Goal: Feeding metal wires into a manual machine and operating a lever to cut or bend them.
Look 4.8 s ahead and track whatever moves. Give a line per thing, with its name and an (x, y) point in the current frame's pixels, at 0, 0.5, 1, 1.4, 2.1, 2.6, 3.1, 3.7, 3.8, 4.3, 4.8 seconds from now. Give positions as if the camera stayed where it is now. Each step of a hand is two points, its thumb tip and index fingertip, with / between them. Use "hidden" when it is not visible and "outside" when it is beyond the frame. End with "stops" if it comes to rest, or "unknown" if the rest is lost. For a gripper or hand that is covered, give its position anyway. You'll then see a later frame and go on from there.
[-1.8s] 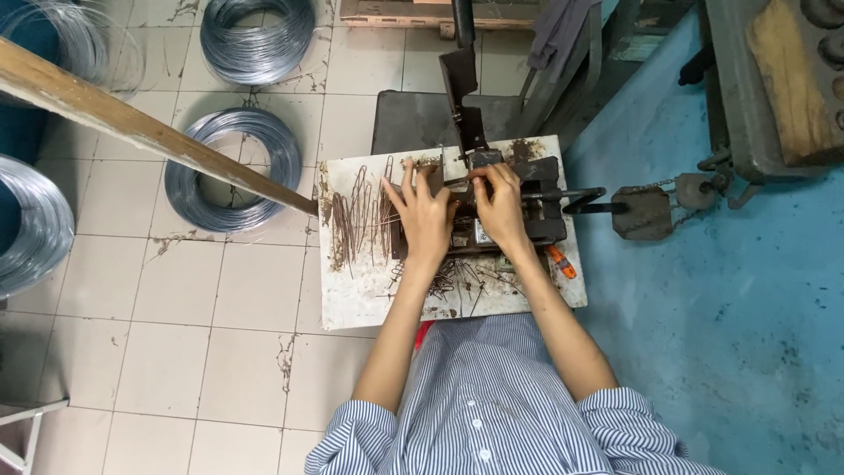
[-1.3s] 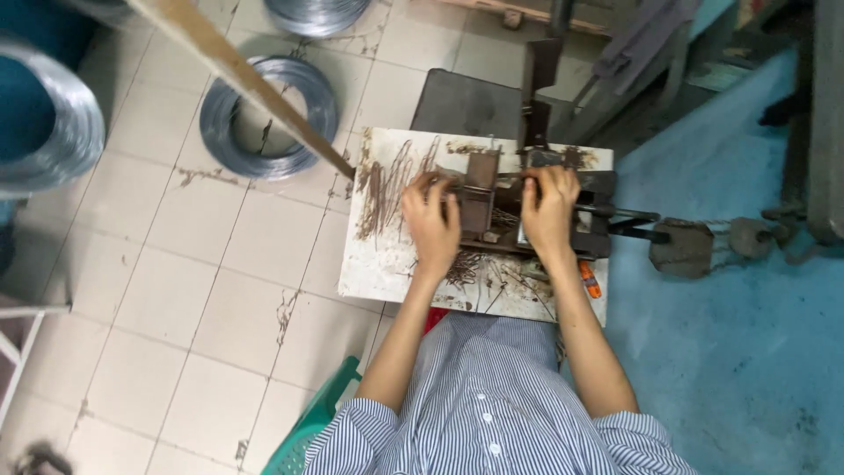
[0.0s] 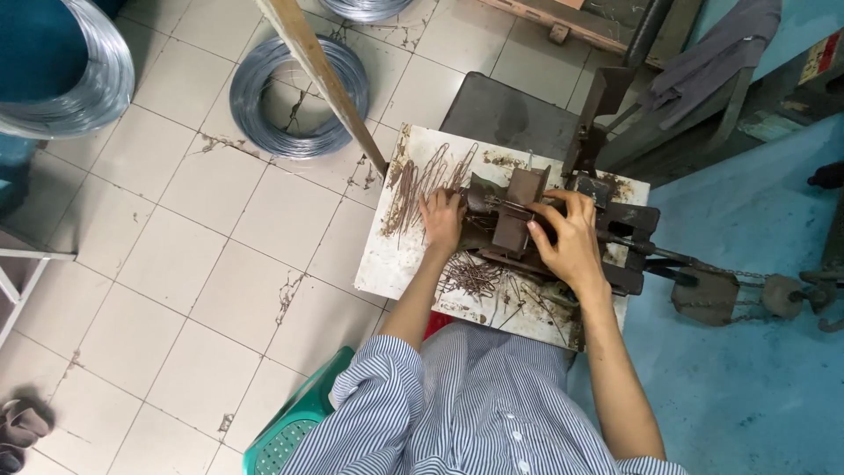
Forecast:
hairpin-shaped bent wire: hidden (475, 174) (545, 199) (531, 195) (551, 217) (549, 216) (547, 217) (543, 218) (547, 217) (547, 218) hidden
left hand: (463, 210)/(459, 200) (474, 174)/(471, 176) (540, 194)/(539, 190) (507, 188)/(512, 173) (523, 211)/(518, 204) (509, 235)/(535, 212) (503, 235)/(535, 216) (537, 245)/(530, 212) (542, 246)/(532, 209) (536, 247)/(537, 216) (532, 247)/(545, 220)
right hand: (530, 224)/(531, 209) (541, 221)/(553, 186) (557, 209)/(558, 209) (563, 212)/(554, 203) (588, 231)/(587, 229) (571, 231)/(571, 228) (568, 226)/(574, 231) (502, 284)/(514, 261) (498, 290)/(513, 258) (580, 283)/(573, 271) (677, 248)/(702, 250)

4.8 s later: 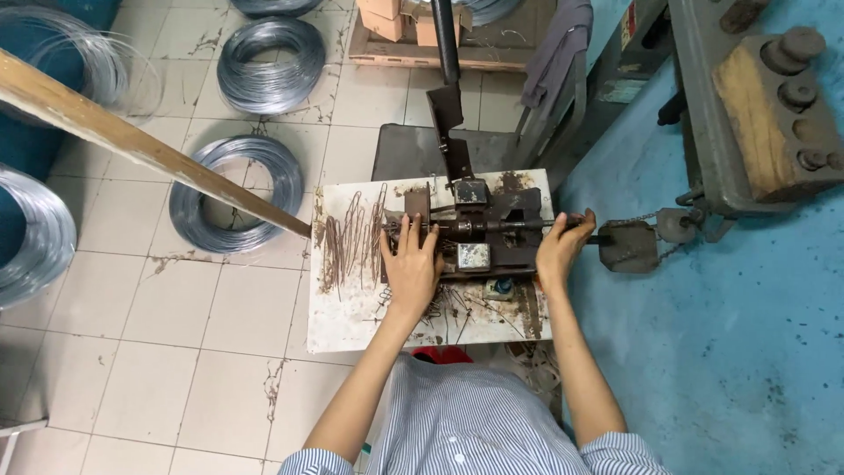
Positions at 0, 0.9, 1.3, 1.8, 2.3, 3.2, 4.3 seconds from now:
black-handled clamp lever: (448, 92) (448, 92) (448, 92) (448, 92) (448, 92) (448, 92) (481, 249)
black metal crank handle: (576, 230) (565, 232) (560, 233) (559, 174) (559, 228) (558, 233) (560, 239)
left hand: (437, 257)/(437, 229) (438, 257)/(426, 216) (439, 256)/(425, 216) (440, 255)/(425, 216) (441, 254)/(427, 217) (446, 178)/(422, 148) (532, 296)/(517, 297)
right hand: (563, 215)/(585, 210) (560, 212)/(556, 211) (550, 210)/(548, 236) (554, 209)/(556, 195) (561, 210)/(558, 237) (525, 215)/(540, 204) (515, 221)/(527, 216)

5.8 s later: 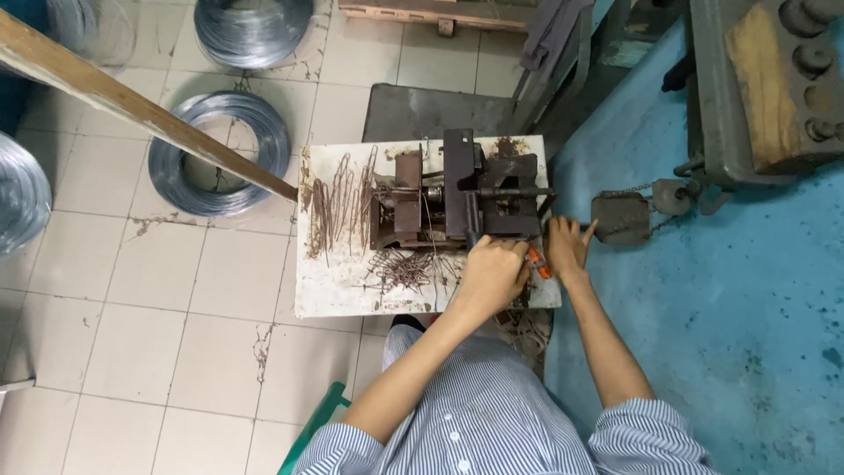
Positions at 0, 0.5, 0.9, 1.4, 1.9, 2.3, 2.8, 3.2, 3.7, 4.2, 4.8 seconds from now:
black metal crank handle: (550, 211) (563, 236) (582, 172) (550, 167) (552, 226) (573, 230) (582, 149) (552, 164) (555, 208) (573, 233) (582, 142)
right hand: (556, 236)/(552, 221) (587, 283)/(586, 274) (651, 162)/(648, 135) (562, 158)/(556, 131) (559, 262)/(564, 252) (606, 254)/(622, 261) (630, 118)/(650, 86) (552, 147)/(568, 125) (557, 239)/(555, 224) (612, 272)/(608, 268) (635, 103)/(640, 80)

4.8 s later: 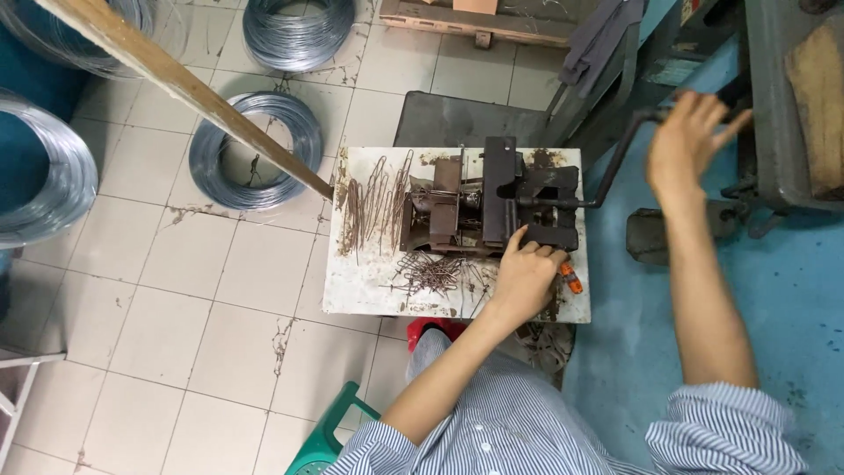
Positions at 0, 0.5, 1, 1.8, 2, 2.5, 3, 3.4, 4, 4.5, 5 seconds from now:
black metal crank handle: (617, 158) (592, 170) (586, 224) (628, 181) (617, 162) (587, 197) (595, 253) (619, 227) (610, 161) (591, 211) (591, 230)
left hand: (540, 273)/(563, 258) (550, 274)/(560, 256) (546, 271)/(554, 256) (538, 274)/(553, 260) (539, 275)/(554, 258) (538, 270)/(548, 258) (547, 266)/(554, 255) (549, 269)/(557, 256) (552, 264)/(554, 258) (551, 268)/(553, 256) (563, 259)/(566, 249)
right hand: (676, 123)/(682, 99) (612, 151)/(611, 122) (586, 262)/(584, 245) (697, 145)/(703, 138) (646, 119)/(670, 103) (596, 165)/(598, 174) (597, 302)/(603, 294) (677, 255)/(681, 249) (629, 123)/(641, 102) (587, 210)/(587, 197) (592, 272)/(593, 253)

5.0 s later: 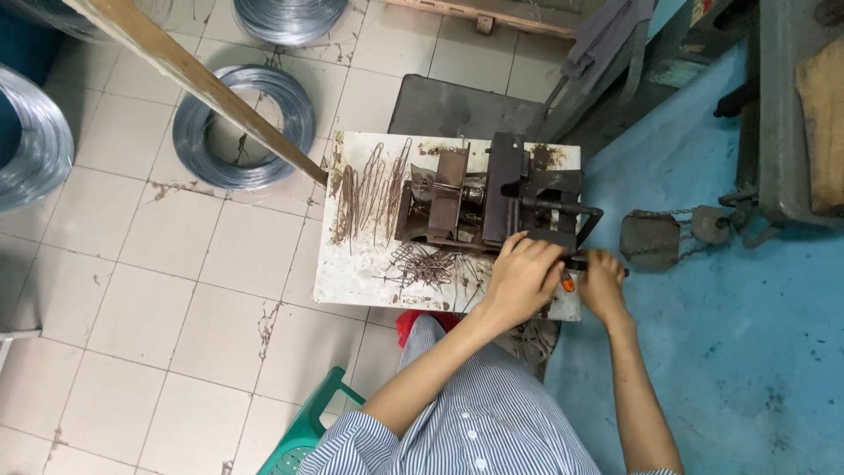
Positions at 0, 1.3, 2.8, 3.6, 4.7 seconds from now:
black-handled clamp lever: (510, 227) (509, 250) (508, 59) (503, 51) (503, 51)
left hand: (561, 266)/(564, 256) (457, 221)/(444, 190) (535, 28)/outside (453, 171)/(453, 150) (448, 162)/(447, 148)
right hand: (583, 274)/(586, 255) (591, 193)/(580, 207) (594, 189)/(595, 214) (598, 195)/(581, 211) (505, 195)/(496, 185)

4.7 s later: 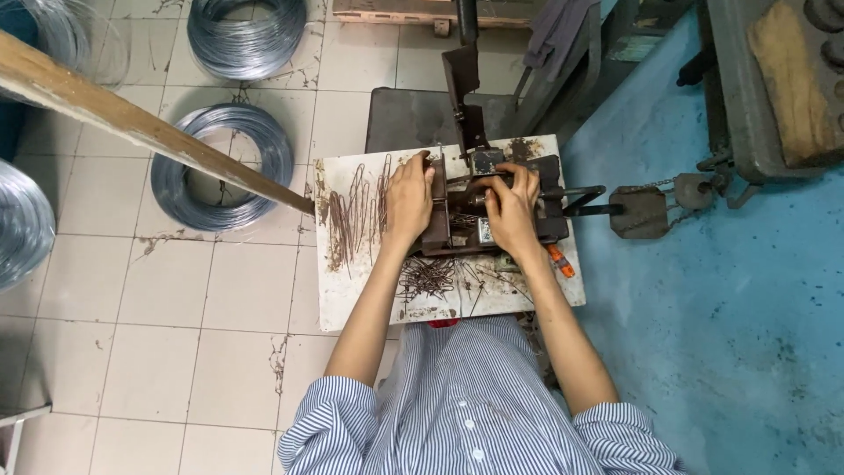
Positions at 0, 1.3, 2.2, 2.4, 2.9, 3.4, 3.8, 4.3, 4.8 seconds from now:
hairpin-shaped bent wire: hidden (345, 244) (455, 184) (463, 170) (454, 199) (460, 199) (452, 201) stops
left hand: (429, 171)/(426, 157) (368, 251)/(361, 245) (428, 236)/(424, 234) (460, 238)/(456, 232) (411, 223)/(408, 201) (424, 228)/(431, 185) (430, 228)/(437, 196) (418, 236)/(437, 199) (425, 235)/(439, 201)
right hand: (490, 193)/(480, 185) (396, 273)/(391, 264) (430, 214)/(420, 208) (463, 205)/(452, 205) (502, 202)/(503, 202) (491, 201)/(491, 198) (467, 205)/(468, 204) (493, 218)/(492, 212) (448, 271)/(447, 260)

